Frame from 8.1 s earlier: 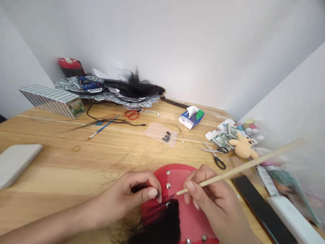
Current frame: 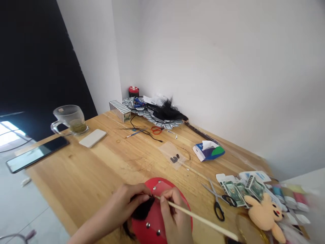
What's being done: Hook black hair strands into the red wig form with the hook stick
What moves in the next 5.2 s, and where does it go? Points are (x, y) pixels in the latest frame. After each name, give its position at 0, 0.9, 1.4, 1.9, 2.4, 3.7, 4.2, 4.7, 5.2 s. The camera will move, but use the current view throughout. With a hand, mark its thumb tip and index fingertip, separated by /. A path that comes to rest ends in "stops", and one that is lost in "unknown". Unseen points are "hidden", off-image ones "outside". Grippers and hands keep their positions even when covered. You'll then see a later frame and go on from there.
wooden hook stick: (196, 217) (195, 211) (198, 213) (199, 208) (198, 203) (198, 204) (200, 216) (201, 216) (191, 222)
small bunch of black hair strands: (148, 199) (147, 197) (147, 194) hidden hidden hidden (139, 201) (138, 198) (138, 195)
left hand: (148, 195)/(151, 202) (149, 194)/(147, 205) (150, 193)/(145, 204) (151, 194)/(147, 205) (148, 197)/(146, 209) (139, 206)/(142, 215) (141, 201)/(140, 210) (142, 197)/(142, 206) (143, 194)/(143, 204)
right hand: (163, 195)/(161, 205) (166, 193)/(163, 205) (166, 194)/(163, 204) (165, 191)/(163, 203) (165, 188)/(163, 202) (165, 194)/(164, 200) (166, 200)/(163, 200) stops

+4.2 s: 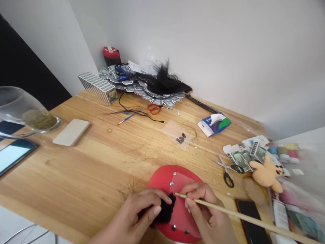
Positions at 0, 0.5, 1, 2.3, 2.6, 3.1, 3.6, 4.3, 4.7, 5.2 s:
wooden hook stick: (241, 216) (244, 217) (231, 224) (213, 220) (229, 220) (234, 221) (240, 221) (236, 199) (234, 196) (240, 199)
small bunch of black hair strands: (156, 207) (154, 204) (155, 201) (155, 192) (152, 190) (149, 186) (151, 185) (151, 186) (152, 188) (152, 190)
left hand: (160, 205)/(161, 218) (160, 202)/(162, 212) (161, 199)/(163, 209) (161, 190)/(164, 201) (157, 187)/(160, 196) (149, 182)/(149, 192) (151, 181)/(153, 192) (152, 181)/(154, 193) (152, 183)/(154, 196) (153, 185)/(155, 198)
right hand: (189, 197)/(186, 199) (189, 198)/(187, 200) (189, 201)/(187, 202) (190, 201)/(185, 205) (191, 201)/(188, 203) (187, 200)/(184, 201) (185, 198)/(182, 201) (188, 191)/(183, 202) stops

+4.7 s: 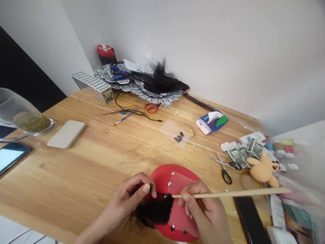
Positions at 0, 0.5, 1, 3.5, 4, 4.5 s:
wooden hook stick: (231, 194) (237, 197) (247, 209) hidden hidden hidden
small bunch of black hair strands: (150, 188) (150, 191) (103, 161) hidden hidden hidden
dark bottle with red lid and strap: (107, 55) (107, 55) (107, 55) (107, 50) (91, 5) (144, 4)
left hand: (150, 184)/(152, 196) (151, 185)/(153, 198) (106, 159)/(112, 162) (109, 51)/(103, 46) outside (174, 19)/(156, 16)
right hand: (185, 189)/(181, 203) (186, 188)/(183, 204) (191, 189)/(188, 197) unknown

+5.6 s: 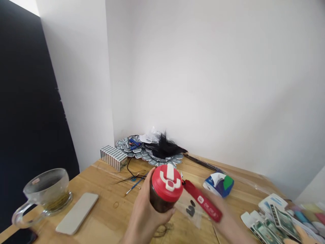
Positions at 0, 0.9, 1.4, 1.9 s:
dark bottle with red lid and strap: (165, 190) (175, 204) (164, 203) (167, 203)
left hand: (170, 203)/(156, 169) (167, 217)/(165, 183) (157, 202)/(166, 185) (159, 203)/(167, 187)
right hand: (194, 198)/(189, 188) (177, 231)/(166, 184) (175, 199)/(175, 181) (174, 201)/(175, 186)

